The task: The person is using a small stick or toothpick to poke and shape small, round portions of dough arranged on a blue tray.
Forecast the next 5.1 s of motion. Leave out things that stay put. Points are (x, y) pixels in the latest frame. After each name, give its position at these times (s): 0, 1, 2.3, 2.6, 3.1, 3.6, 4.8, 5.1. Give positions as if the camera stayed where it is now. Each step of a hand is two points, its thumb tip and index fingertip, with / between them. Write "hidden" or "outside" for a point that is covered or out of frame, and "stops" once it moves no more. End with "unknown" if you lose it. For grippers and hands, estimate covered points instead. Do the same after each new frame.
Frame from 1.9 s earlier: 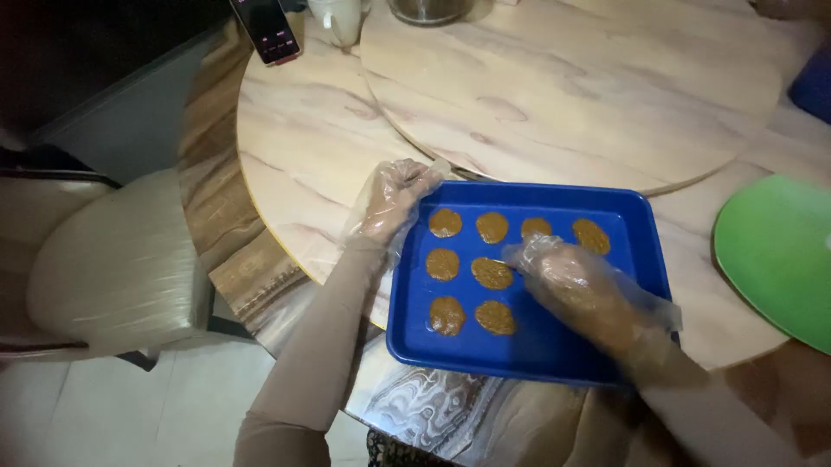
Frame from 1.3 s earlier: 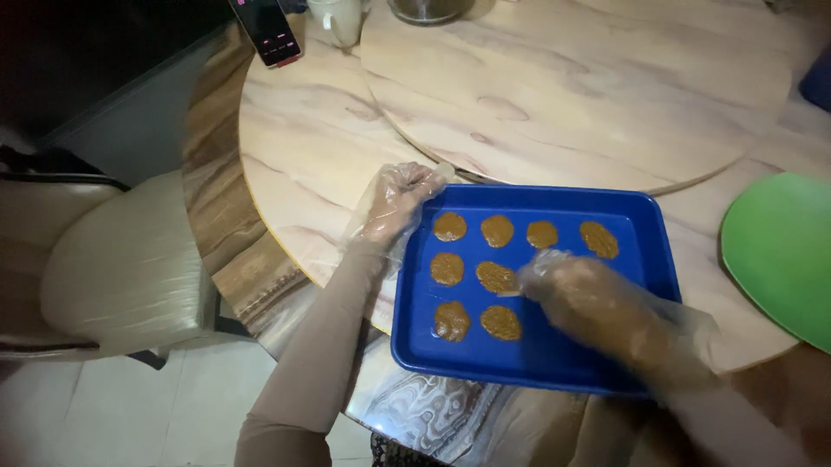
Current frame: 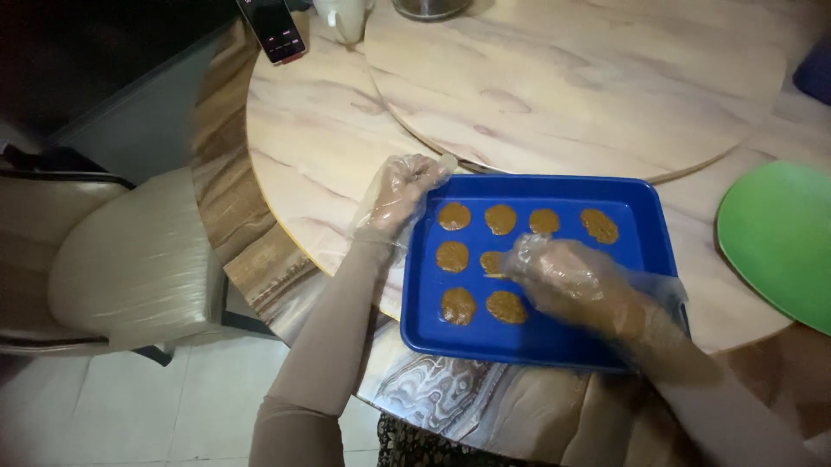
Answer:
thin wooden toothpick: (497, 275) (519, 259) (503, 261) (494, 259) (488, 256) hidden (504, 278) (503, 274)
right hand: (530, 266)/(530, 266) (538, 265)/(544, 269) (573, 272)/(577, 269) (557, 270)/(561, 260) (555, 278)/(552, 266) (547, 286)/(550, 280) (522, 265)/(536, 277) (527, 264)/(538, 268)

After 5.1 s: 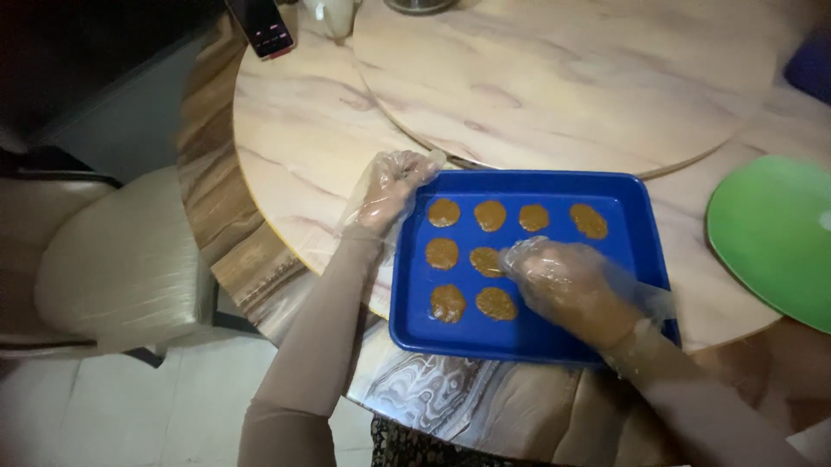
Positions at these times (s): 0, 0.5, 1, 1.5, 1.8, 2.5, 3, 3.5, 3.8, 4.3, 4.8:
thin wooden toothpick: (495, 270) (485, 255) (496, 234) (483, 249) (483, 255) (504, 250) (508, 261) (508, 264) (500, 251) (500, 254) (496, 275)
right hand: (519, 260)/(530, 264) (527, 254)/(532, 249) (537, 248)/(538, 235) (536, 252)/(532, 232) (540, 264)/(528, 248) (542, 257)/(543, 253) (546, 251)/(545, 251) (533, 258)/(547, 264) (551, 261)/(553, 254) (507, 244)/(519, 245) (522, 249)/(530, 246)

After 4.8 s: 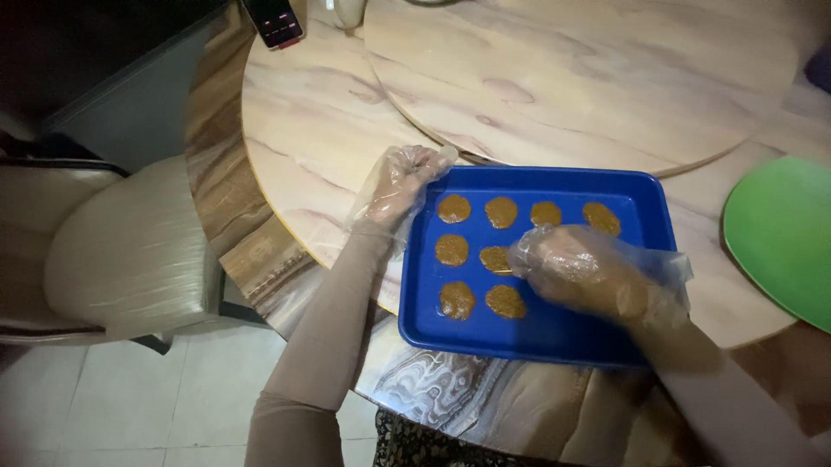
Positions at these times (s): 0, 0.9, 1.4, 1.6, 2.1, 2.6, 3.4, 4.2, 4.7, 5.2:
thin wooden toothpick: (504, 271) (516, 253) (513, 256) (515, 252) (522, 266) (503, 249) (500, 253) (525, 273) (522, 257) (517, 250)
right hand: (530, 246)/(538, 242) (548, 252)/(557, 264) (545, 249)/(553, 258) (566, 256)/(571, 262) (554, 244)/(551, 253) (546, 245)/(542, 248) (533, 250)/(533, 237) (529, 262)/(552, 284) (543, 252)/(557, 268) (564, 244)/(570, 249)

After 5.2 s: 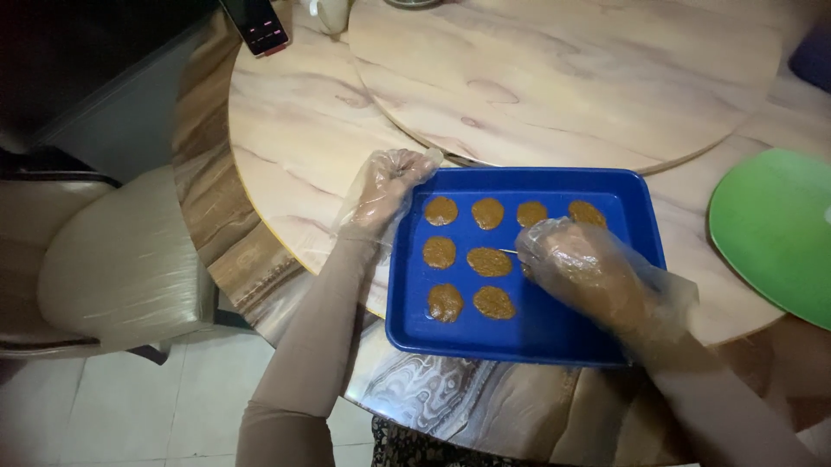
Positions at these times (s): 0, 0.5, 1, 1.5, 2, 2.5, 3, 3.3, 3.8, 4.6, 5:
thin wooden toothpick: (508, 252) (495, 240) (490, 249) (483, 258) (485, 259) (486, 259) (488, 260) (492, 257) (494, 263) (499, 272) (502, 274)
left hand: (440, 169)/(438, 175) (438, 168)/(435, 176) (453, 164)/(448, 169) (461, 165)/(453, 173) (458, 171)/(452, 178) (458, 177)/(451, 178) (451, 176)/(446, 171) (453, 178)/(446, 175) (446, 182)/(442, 178) stops
right hand: (554, 245)/(560, 250) (558, 241)/(556, 226) (520, 249)/(525, 243) (513, 243)/(518, 240) (510, 239)/(515, 238) (512, 241)/(517, 242) (513, 244)/(519, 246) (515, 247)/(523, 249) (512, 254)/(513, 265) (526, 264)/(538, 264) (517, 261)/(530, 261)

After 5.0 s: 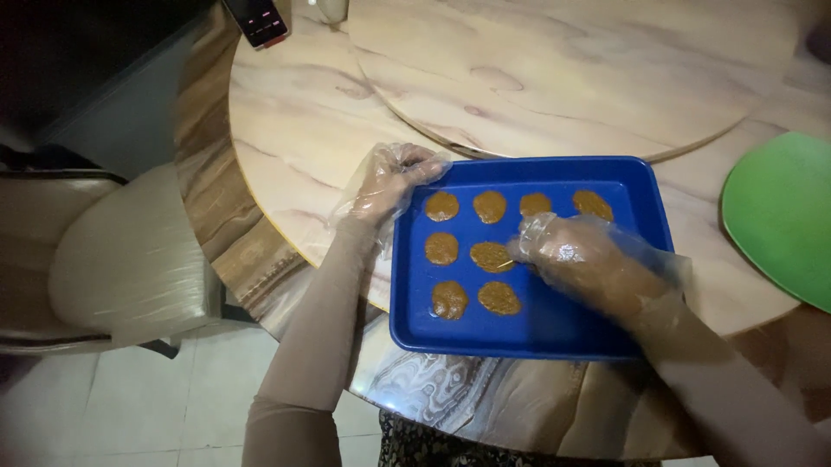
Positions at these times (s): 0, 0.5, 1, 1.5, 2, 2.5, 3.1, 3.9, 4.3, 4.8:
thin wooden toothpick: (505, 263) (495, 246) (487, 228) (482, 244) (487, 240) hidden hidden (515, 260) (497, 254) (482, 249)
right hand: (520, 249)/(533, 249) (519, 252)/(535, 251) (524, 239)/(530, 232) (527, 244)/(532, 239) (525, 231)/(529, 233) (569, 140)/(578, 138) outside (609, 137)/(624, 142) outside (506, 244)/(501, 239)

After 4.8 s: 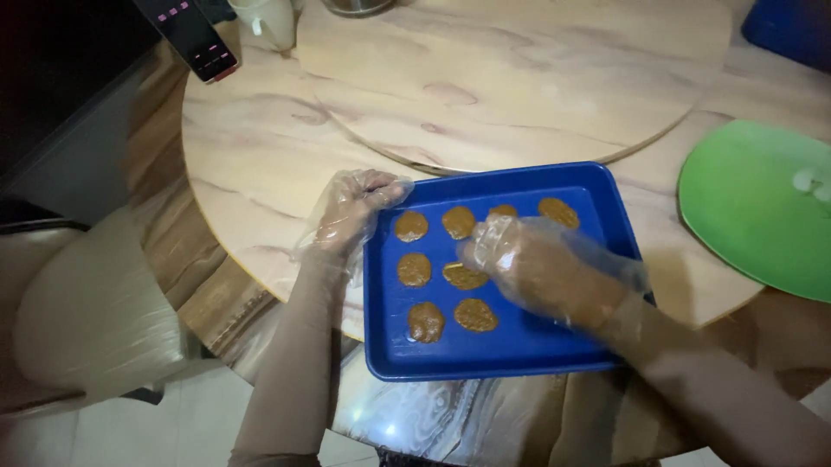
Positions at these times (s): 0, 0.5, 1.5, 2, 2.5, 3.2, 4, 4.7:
thin wooden toothpick: (456, 266) (457, 262) (467, 247) (477, 183) (463, 214) (456, 221) (454, 220) (471, 223)
right hand: (479, 258)/(473, 254) (481, 245)/(491, 258) (497, 233)/(506, 238) (510, 180)/(507, 186) (477, 215)/(483, 212) (470, 218)/(474, 218) (477, 227)/(480, 226) (491, 222)/(494, 222)

